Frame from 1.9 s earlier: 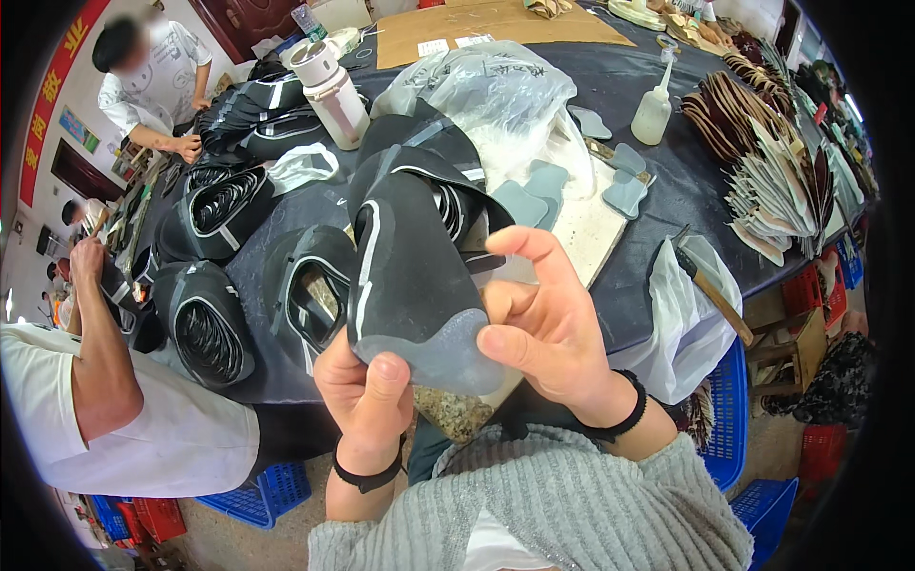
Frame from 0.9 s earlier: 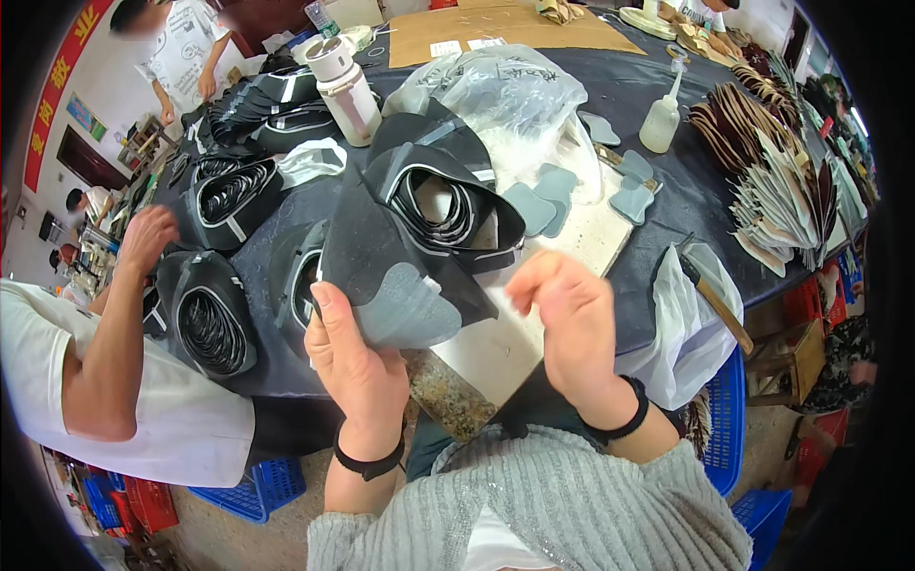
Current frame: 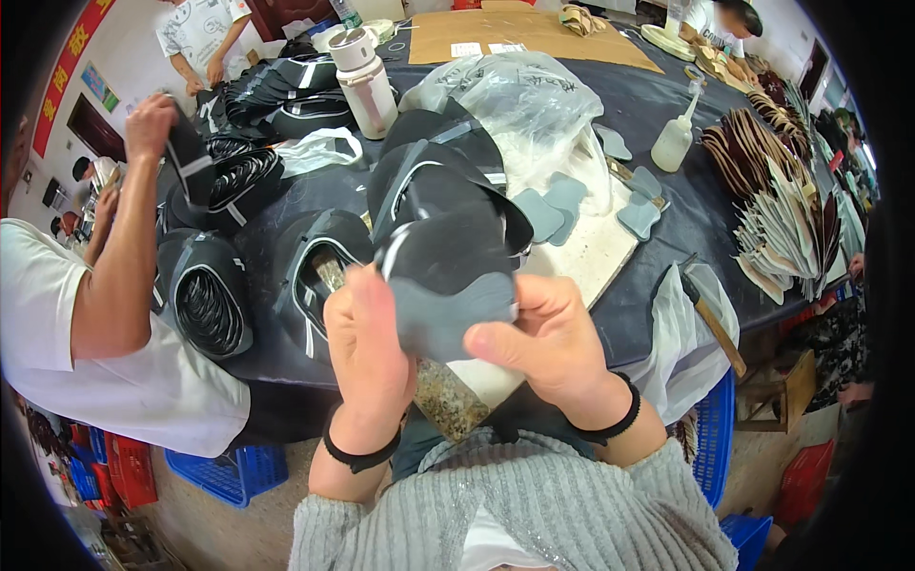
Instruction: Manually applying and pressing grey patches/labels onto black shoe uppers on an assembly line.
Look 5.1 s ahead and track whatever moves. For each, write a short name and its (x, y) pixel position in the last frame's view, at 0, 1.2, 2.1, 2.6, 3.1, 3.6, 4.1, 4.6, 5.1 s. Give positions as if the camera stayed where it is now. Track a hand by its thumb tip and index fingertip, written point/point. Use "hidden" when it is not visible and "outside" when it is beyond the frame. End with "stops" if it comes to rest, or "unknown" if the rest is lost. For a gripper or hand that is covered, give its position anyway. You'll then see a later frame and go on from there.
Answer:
black shoe upper with grey patch: (446, 271) (277, 308) (215, 293) (237, 291) (218, 295) stops
black shoe upper with white trim: (440, 164) (440, 164) (440, 164) (440, 164) (440, 164) (456, 181) (397, 264) (403, 284) (376, 275)
grey patch: (645, 183) (645, 183) (645, 183) (645, 183) (645, 183) (645, 183) (639, 175) (570, 170) (479, 293)
left hand: (387, 263)/(432, 262) (216, 316)/(232, 278) (171, 291)/(159, 296) (203, 274)/(192, 276) (344, 304)/(342, 269) (475, 232)/(466, 235) (474, 281)/(469, 271) (460, 241)/(469, 237) (465, 273)/(462, 268)
right hand: (492, 327)/(461, 296) (400, 350)/(341, 331) (239, 286)/(240, 250) (239, 280)/(242, 272) (489, 83)/(469, 49) (603, 188)/(599, 182) (625, 184)/(633, 163) (602, 203)/(598, 189) (505, 275)/(502, 249)

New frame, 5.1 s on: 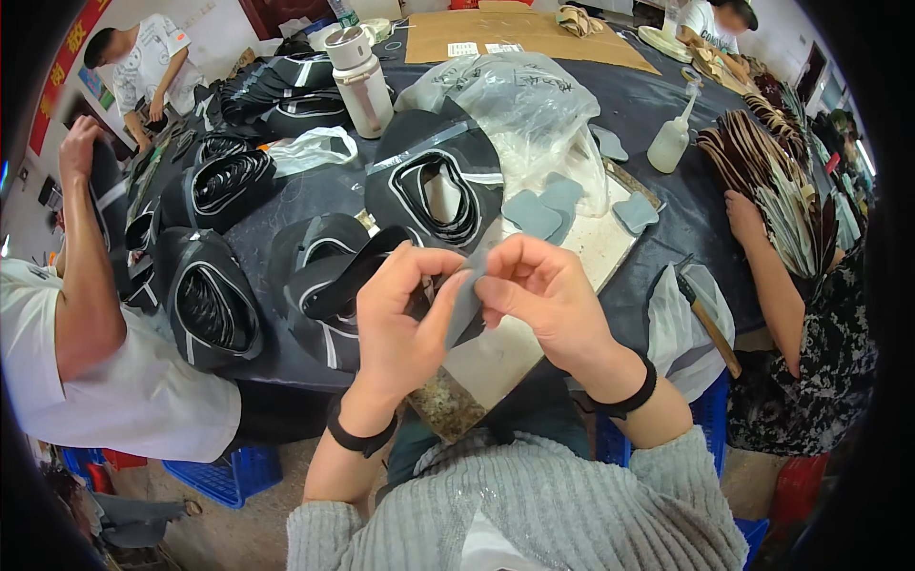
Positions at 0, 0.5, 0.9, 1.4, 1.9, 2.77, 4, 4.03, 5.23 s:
black shoe upper with white trim: (365, 278) (372, 282) (369, 280) (406, 274) (362, 280) (363, 280) (372, 301) (373, 295) (379, 274)
grey patch: (466, 297) (493, 278) (488, 247) (486, 255) (475, 278) (452, 283) (419, 305) (429, 301) (425, 254)
white patch backing film: hidden hidden hidden hidden hidden hidden (464, 295) (464, 295) (491, 278)
left hand: (452, 277)/(449, 272) (473, 304)/(467, 286) (464, 273)/(450, 278) (432, 277)/(363, 236) (433, 297)/(427, 269) (424, 307)/(429, 275) (396, 296)/(398, 323) (405, 291)/(406, 321) (428, 288)/(433, 262)
right hand: (492, 279)/(489, 253) (520, 268)/(507, 260) (500, 258)/(490, 238) (477, 250)/(486, 229) (464, 284)/(482, 253) (427, 281)/(442, 269) (495, 284)/(506, 267) (482, 303)/(492, 289) (461, 269)/(463, 254)

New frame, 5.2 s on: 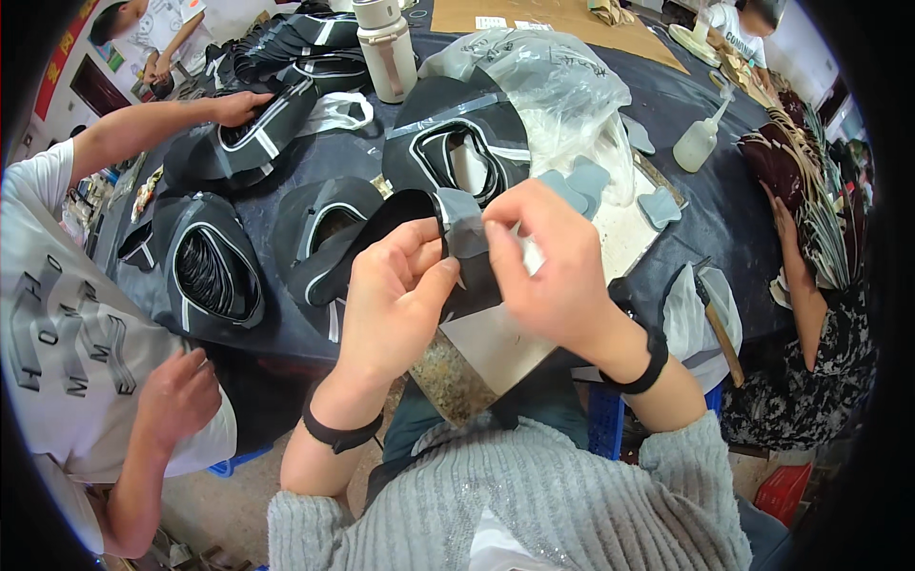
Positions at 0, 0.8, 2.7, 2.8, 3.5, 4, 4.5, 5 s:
black shoe upper with white trim: (397, 243) (361, 258) (460, 269) (449, 275) (414, 282) (422, 279) (422, 275) (429, 279)
grey patch: (462, 223) (332, 228) (477, 289) (466, 295) (461, 316) (463, 295) (461, 303) (469, 322)
left hand: (459, 261)/(464, 233) (284, 258)/(288, 216) (450, 315)/(462, 269) (436, 323)/(448, 276) (434, 346)/(456, 302) (425, 317)/(443, 276) (424, 332)/(444, 292) (425, 349)/(439, 300)
right hand: (498, 243)/(503, 227) (728, 367)/(722, 366) (651, 388)/(659, 390) (656, 384)/(665, 385) (498, 324)/(496, 294) (516, 283)/(515, 292) (503, 296)/(506, 299) (503, 308)/(513, 281)

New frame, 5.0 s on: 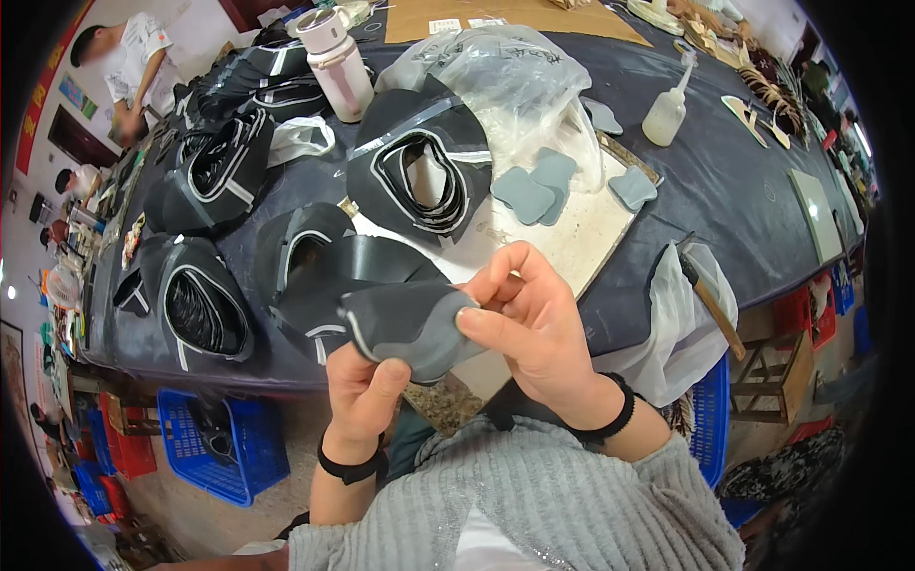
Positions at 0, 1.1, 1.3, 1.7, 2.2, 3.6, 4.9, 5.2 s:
black shoe upper with white trim: (389, 300) (381, 300) (377, 299) (368, 303) (352, 300) (368, 291) (349, 297) (355, 296)
grey patch: (433, 337) (445, 355) (442, 349) (448, 351) (449, 353) (429, 344) (390, 331) (406, 326)
left hand: (393, 368)/(405, 318) (406, 357)/(390, 356) (430, 373)/(392, 326) (435, 366)/(380, 294) (437, 365)/(388, 287) (390, 351)/(404, 313) (331, 302)/(358, 279) (365, 288)/(383, 277)
right hand: (464, 321)/(473, 291) (473, 332)/(471, 311) (487, 318)/(491, 307) (502, 282)/(516, 265) (436, 342)/(452, 329) (434, 319)/(428, 269) (445, 333)/(445, 310) (437, 308)/(436, 312)

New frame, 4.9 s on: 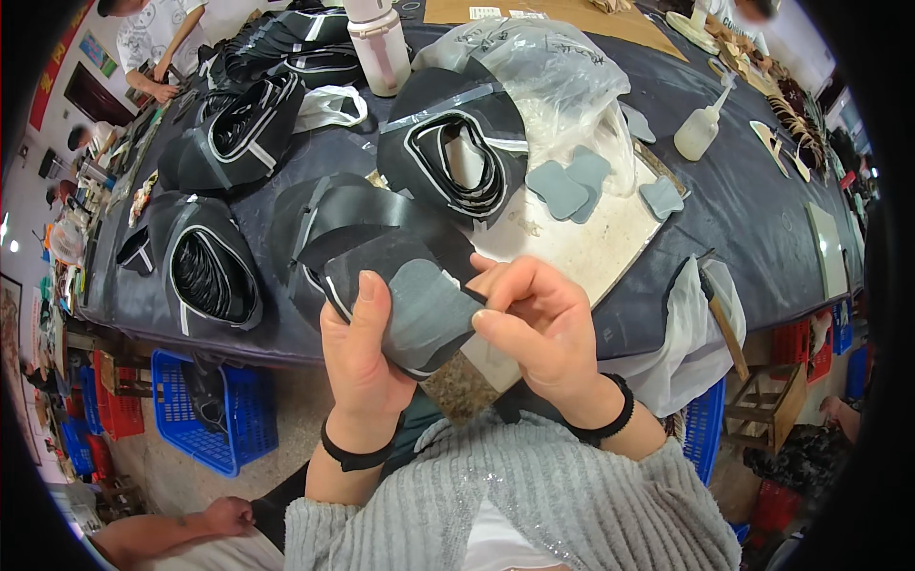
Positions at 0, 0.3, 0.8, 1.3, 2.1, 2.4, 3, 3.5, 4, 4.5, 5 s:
black shoe upper with white trim: (386, 271) (392, 271) (382, 266) (400, 209) (319, 308) (300, 334) (236, 348) (222, 276) (222, 289) (237, 245) (228, 222)
grey patch: (426, 311) (445, 307) (428, 286) (568, 247) hidden hidden hidden hidden hidden hidden hidden
stack of black shoe uppers: (210, 273) (210, 273) (210, 273) (210, 273) (210, 273) (210, 273) (210, 273) (210, 273) (211, 279) (241, 243) (241, 227)
left hand: (366, 274)/(397, 253) (407, 262)/(425, 254) (444, 313)/(434, 277) (265, 310)/(320, 335) (242, 324)/(258, 298) (246, 322)/(240, 327) (163, 341)/(171, 337) (215, 264)/(177, 263) (233, 332)/(203, 325) (238, 269)/(244, 269) (209, 187)/(164, 204)
right hand: (483, 319)/(486, 295) (481, 292)/(475, 296) (485, 302)/(488, 308) (602, 252)/(548, 259) (457, 283)/(439, 272) (358, 325)/(353, 315) (305, 337)/(307, 332) (259, 259)/(269, 254) (250, 291)/(271, 243) (261, 218)/(280, 192) (263, 202)/(283, 145)

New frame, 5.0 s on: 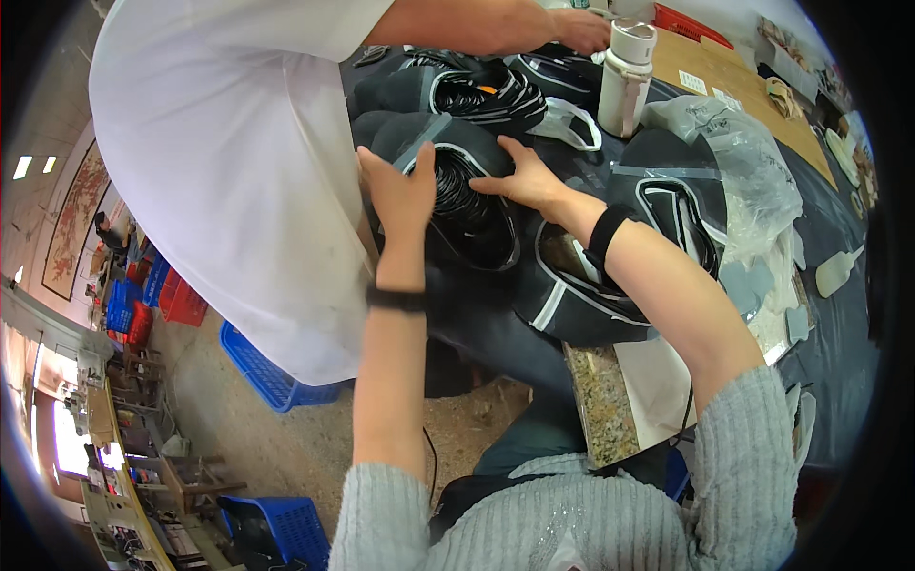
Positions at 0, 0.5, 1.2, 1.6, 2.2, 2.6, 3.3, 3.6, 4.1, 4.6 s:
black shoe upper with white trim: (446, 193) (443, 177) (429, 178) stops
stack of black shoe uppers: (457, 203) (448, 180) (434, 182) stops
white thermos bottle: (625, 80) (625, 80) (623, 76) (626, 56) (791, 85) (822, 168) (809, 158) stops
left hand: (435, 149)/(371, 142) (407, 147)/(393, 126) (649, 94)/(577, 51) (650, 69)/(607, 34) (809, 109)/(784, 67) (834, 190)/(813, 144) (815, 185)/(787, 123) (831, 152)/(813, 112) unknown
right hand: (482, 188)/(510, 141) (497, 273)/(481, 225) (688, 353)/(694, 281) (745, 323)/(742, 281) (734, 303)/(737, 276) (723, 337)/(733, 300) (740, 345)/(742, 315) (794, 326)/(793, 302) (668, 362)/(682, 308) (618, 381)/(610, 362)

